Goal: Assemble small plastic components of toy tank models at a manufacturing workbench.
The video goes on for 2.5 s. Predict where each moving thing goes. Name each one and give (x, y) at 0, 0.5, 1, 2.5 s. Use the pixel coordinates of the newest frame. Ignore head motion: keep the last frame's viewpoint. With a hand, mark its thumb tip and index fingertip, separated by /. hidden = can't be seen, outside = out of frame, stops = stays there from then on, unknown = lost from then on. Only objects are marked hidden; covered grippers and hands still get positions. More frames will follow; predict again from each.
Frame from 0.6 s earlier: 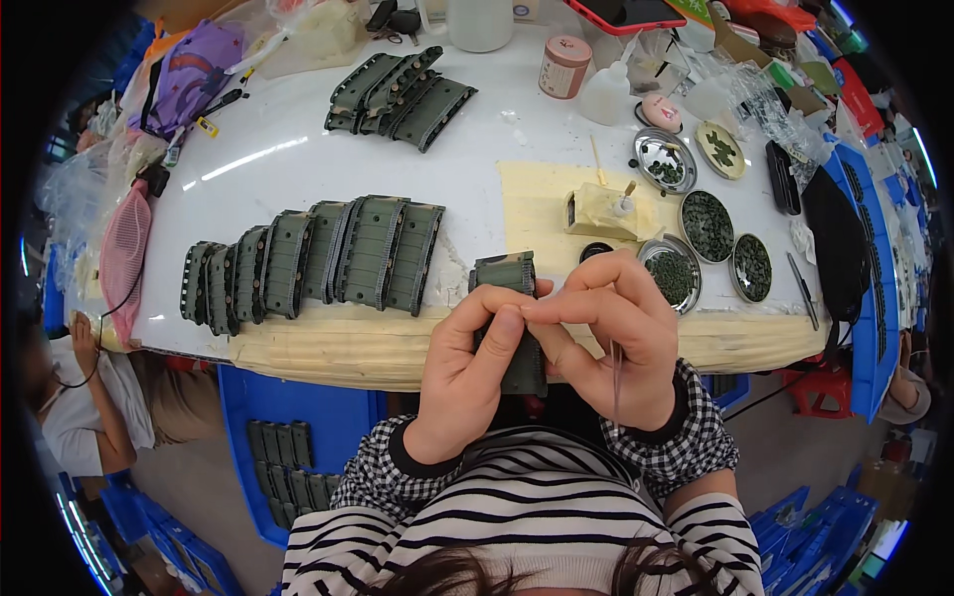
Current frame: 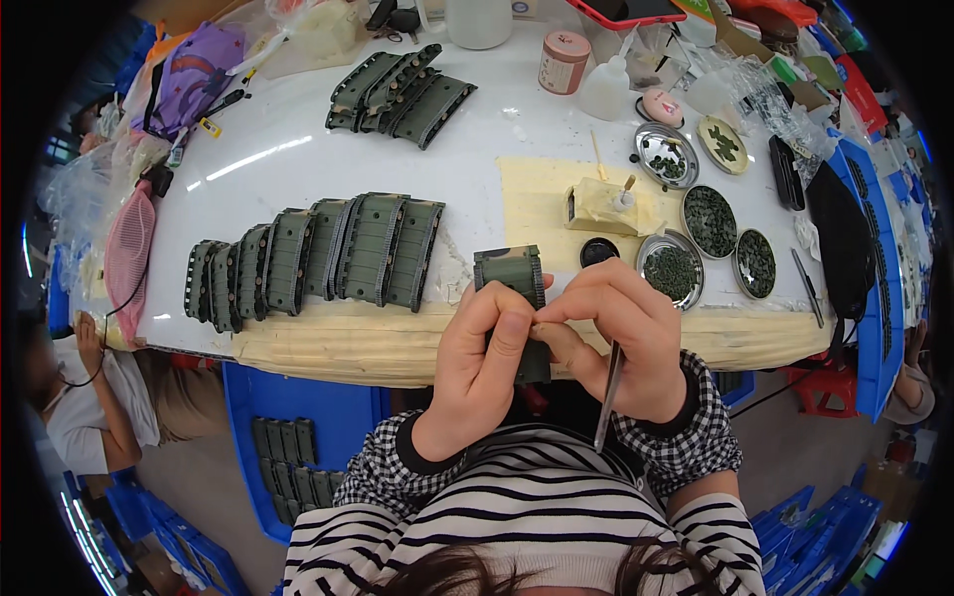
green camouflage toy tank hull: (516, 310) (514, 311) (537, 328) (562, 330)
metal tweezers: (610, 390) (612, 397) (609, 400) (684, 389)
left hand: (520, 311)/(535, 328) (518, 313)/(536, 321) (540, 349)/(501, 246) (556, 355)/(540, 257)
right hand: (545, 327)/(552, 302) (557, 331)/(557, 307) (573, 317)/(573, 289) (606, 343)/(610, 298)

